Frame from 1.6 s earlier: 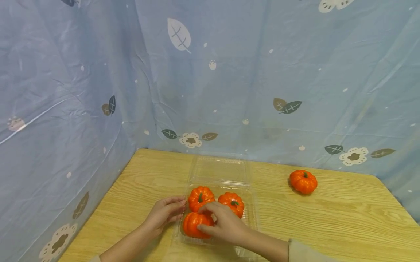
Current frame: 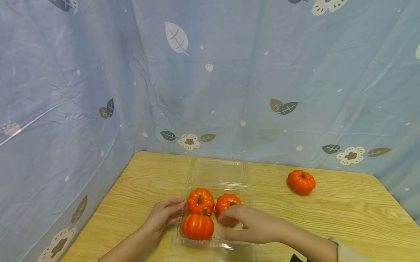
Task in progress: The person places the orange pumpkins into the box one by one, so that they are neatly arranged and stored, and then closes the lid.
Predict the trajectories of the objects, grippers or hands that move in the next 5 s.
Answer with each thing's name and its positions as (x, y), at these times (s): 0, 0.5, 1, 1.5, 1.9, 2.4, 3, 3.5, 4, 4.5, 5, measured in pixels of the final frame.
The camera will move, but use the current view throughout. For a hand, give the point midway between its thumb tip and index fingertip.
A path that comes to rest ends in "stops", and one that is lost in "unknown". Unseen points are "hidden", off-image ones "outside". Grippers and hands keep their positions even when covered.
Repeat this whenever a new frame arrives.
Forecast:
right hand: (221, 233) (242, 224) (263, 221) (272, 220) (280, 210) (298, 185) (299, 179) (296, 180) stops

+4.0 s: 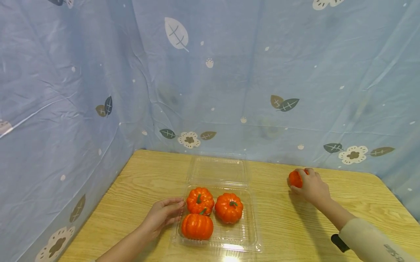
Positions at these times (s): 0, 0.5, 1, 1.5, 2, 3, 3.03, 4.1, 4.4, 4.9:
small orange pumpkin: (301, 180) (301, 180) (300, 181) (293, 183) (287, 185) (253, 200) (252, 201) (234, 223) (233, 224) (230, 227)
right hand: (296, 181) (296, 181) (296, 182) (289, 184) (285, 187) (250, 204) (249, 205) (230, 226) (229, 226) (226, 229)

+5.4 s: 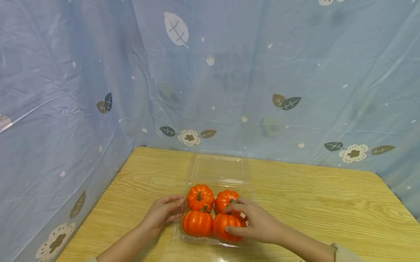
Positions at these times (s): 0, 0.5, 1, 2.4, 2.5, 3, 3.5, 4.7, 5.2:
clear plastic clamshell box: (217, 203) (217, 203) (217, 203) (217, 203) (217, 203) (217, 203) (217, 203) (219, 212) (219, 218)
left hand: (184, 200) (184, 200) (184, 200) (179, 172) (180, 169) (189, 159) (193, 160) (181, 172) (180, 192)
right hand: (225, 223) (226, 222) (226, 222) (253, 179) (256, 172) (255, 165) (252, 166) (271, 182) (265, 212)

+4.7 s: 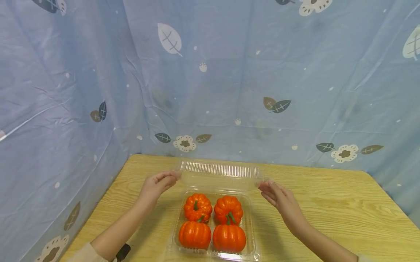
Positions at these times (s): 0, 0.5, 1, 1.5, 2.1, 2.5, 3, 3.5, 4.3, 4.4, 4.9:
clear plastic clamshell box: (214, 212) (214, 219) (214, 222) (215, 223) (214, 221) stops
left hand: (177, 176) (176, 197) (177, 214) (176, 223) (175, 226) (174, 230) stops
right hand: (265, 183) (260, 213) (256, 229) (258, 237) stops

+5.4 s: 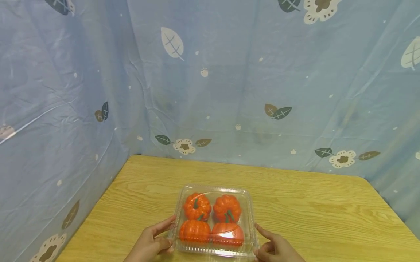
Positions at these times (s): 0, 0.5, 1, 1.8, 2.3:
left hand: (174, 233) (174, 233) (174, 233) (171, 228) (179, 190)
right hand: (257, 239) (256, 239) (253, 247) (257, 252) (264, 216)

